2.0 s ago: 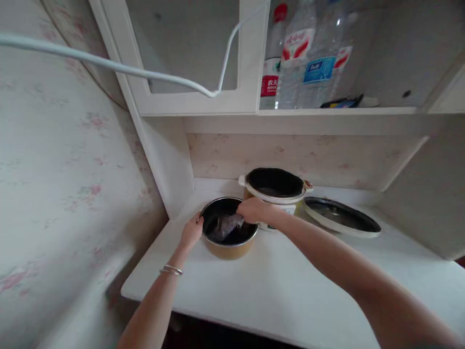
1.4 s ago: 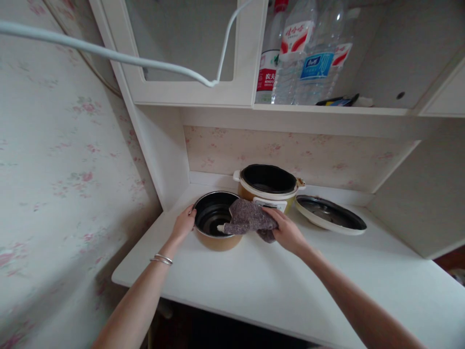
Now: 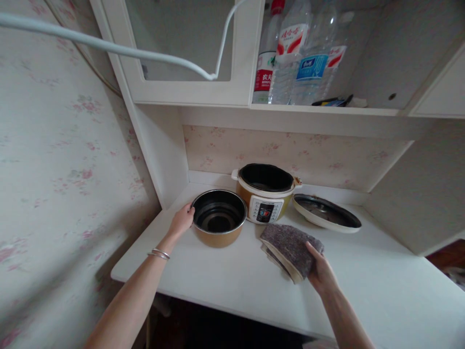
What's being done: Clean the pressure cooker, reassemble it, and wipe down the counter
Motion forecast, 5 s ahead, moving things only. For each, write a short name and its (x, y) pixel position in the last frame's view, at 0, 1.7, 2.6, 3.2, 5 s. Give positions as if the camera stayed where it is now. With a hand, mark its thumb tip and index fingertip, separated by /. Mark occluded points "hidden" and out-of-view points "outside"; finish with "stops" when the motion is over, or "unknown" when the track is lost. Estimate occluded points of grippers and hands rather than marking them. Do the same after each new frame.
gold inner pot with black lining: (219, 218) (204, 210) (201, 209) (205, 215) (205, 218)
gray fuzzy cloth: (291, 249) (238, 220) (235, 223) (235, 218) hidden
left hand: (194, 208)/(195, 205) (229, 220)/(227, 214) (221, 218)/(221, 218) (199, 215)/(191, 229) (208, 223)/(200, 236)
right hand: (302, 244)/(304, 240) (230, 224)/(234, 216) (226, 227)/(234, 215) (235, 218)/(238, 205) unknown

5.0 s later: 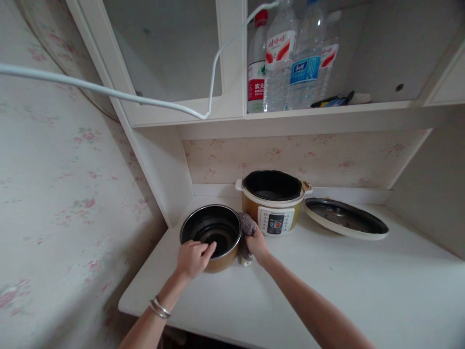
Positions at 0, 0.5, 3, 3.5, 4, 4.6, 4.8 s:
gold inner pot with black lining: (211, 237) (204, 226) (213, 225) stops
gray fuzzy cloth: hidden (240, 239) (277, 194) (275, 193) (272, 192) (267, 177) (268, 182)
left hand: (214, 244)/(206, 259) (221, 236)/(222, 232) unknown

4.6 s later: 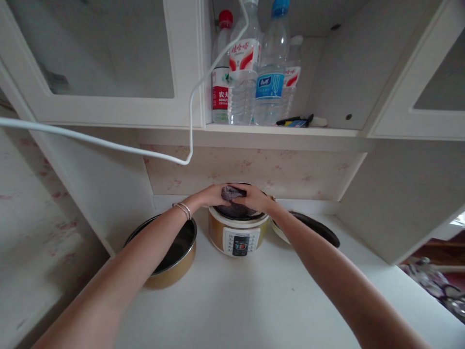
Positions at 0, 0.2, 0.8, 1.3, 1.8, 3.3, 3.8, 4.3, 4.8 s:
gray fuzzy cloth: (232, 195) (236, 199) (258, 204) (244, 209) (262, 193) (269, 200) (243, 210) (274, 199) (244, 209)
left hand: (230, 205)/(234, 189) (227, 192)/(228, 188) (258, 197)/(252, 195) (238, 203)/(243, 203) (241, 199)/(244, 203) (262, 197)/(261, 194) (225, 206)/(230, 205) (250, 201)/(256, 204) (244, 197)/(243, 194)
right hand: (235, 199)/(228, 185) (270, 212)/(269, 200) (334, 308)/(331, 296) (334, 308)/(331, 296) (334, 308)/(331, 296) (339, 309)/(335, 296) stops

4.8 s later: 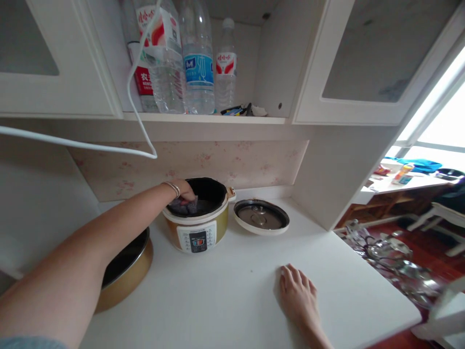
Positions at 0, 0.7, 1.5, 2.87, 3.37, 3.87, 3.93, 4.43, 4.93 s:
gold inner pot with black lining: (125, 269) (125, 269) (125, 269) (77, 281) (53, 279) (113, 194) (130, 189) (184, 186) (191, 200)
gray fuzzy cloth: (189, 206) (206, 188) (260, 295) (265, 311) stops
left hand: (201, 192)/(199, 190) (206, 178)/(207, 178) (259, 314)/(262, 305) (39, 293)/(41, 286) outside/(6, 300) (61, 204)/(86, 196) (85, 195)/(105, 188) (157, 182)/(164, 187) (168, 202)/(168, 201)
right hand: (285, 280)/(282, 269) (285, 279)/(283, 269) (300, 288)/(294, 277) (115, 253)/(124, 245) unknown

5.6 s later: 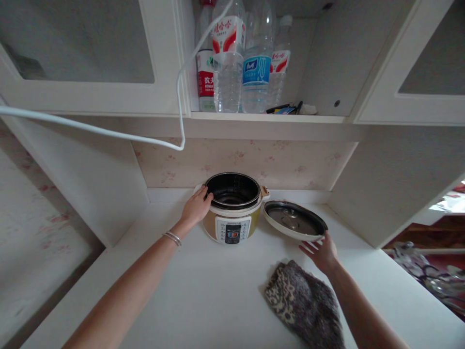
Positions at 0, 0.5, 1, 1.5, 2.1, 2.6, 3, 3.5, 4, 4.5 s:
white and brown pressure cooker lid: (294, 221) (296, 221) (296, 226) (302, 235) (310, 232) (297, 229) (243, 204) (223, 186) stops
left hand: (211, 193)/(209, 188) (209, 192)/(207, 187) (265, 253)/(264, 233) (275, 243)/(277, 232) (274, 235)/(273, 225) (277, 245)/(279, 249) (272, 235)/(273, 246) (190, 220)/(194, 221) (203, 191)/(203, 184) (210, 189)/(212, 182)
right hand: (322, 231)/(317, 234) (317, 223)/(316, 224) (313, 222)/(314, 222) (318, 228)/(316, 226) (297, 237)/(303, 235) (299, 209)/(301, 197) (254, 184)/(253, 175) (225, 173)/(222, 169) (221, 176)/(217, 172) (223, 175)/(222, 170)

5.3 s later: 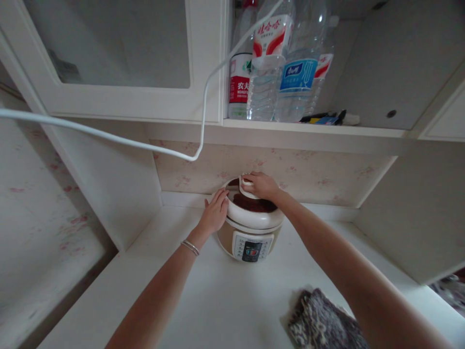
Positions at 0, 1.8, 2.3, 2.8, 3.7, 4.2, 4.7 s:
gray fuzzy cloth: (323, 323) (323, 323) (323, 323) (323, 323) outside (304, 324) (251, 311)
right hand: (243, 185)/(242, 179) (239, 180)/(242, 179) (240, 186)/(242, 183) (238, 189)/(242, 182) (368, 304)/(361, 311) (391, 326)/(376, 322) (370, 319)/(360, 322)

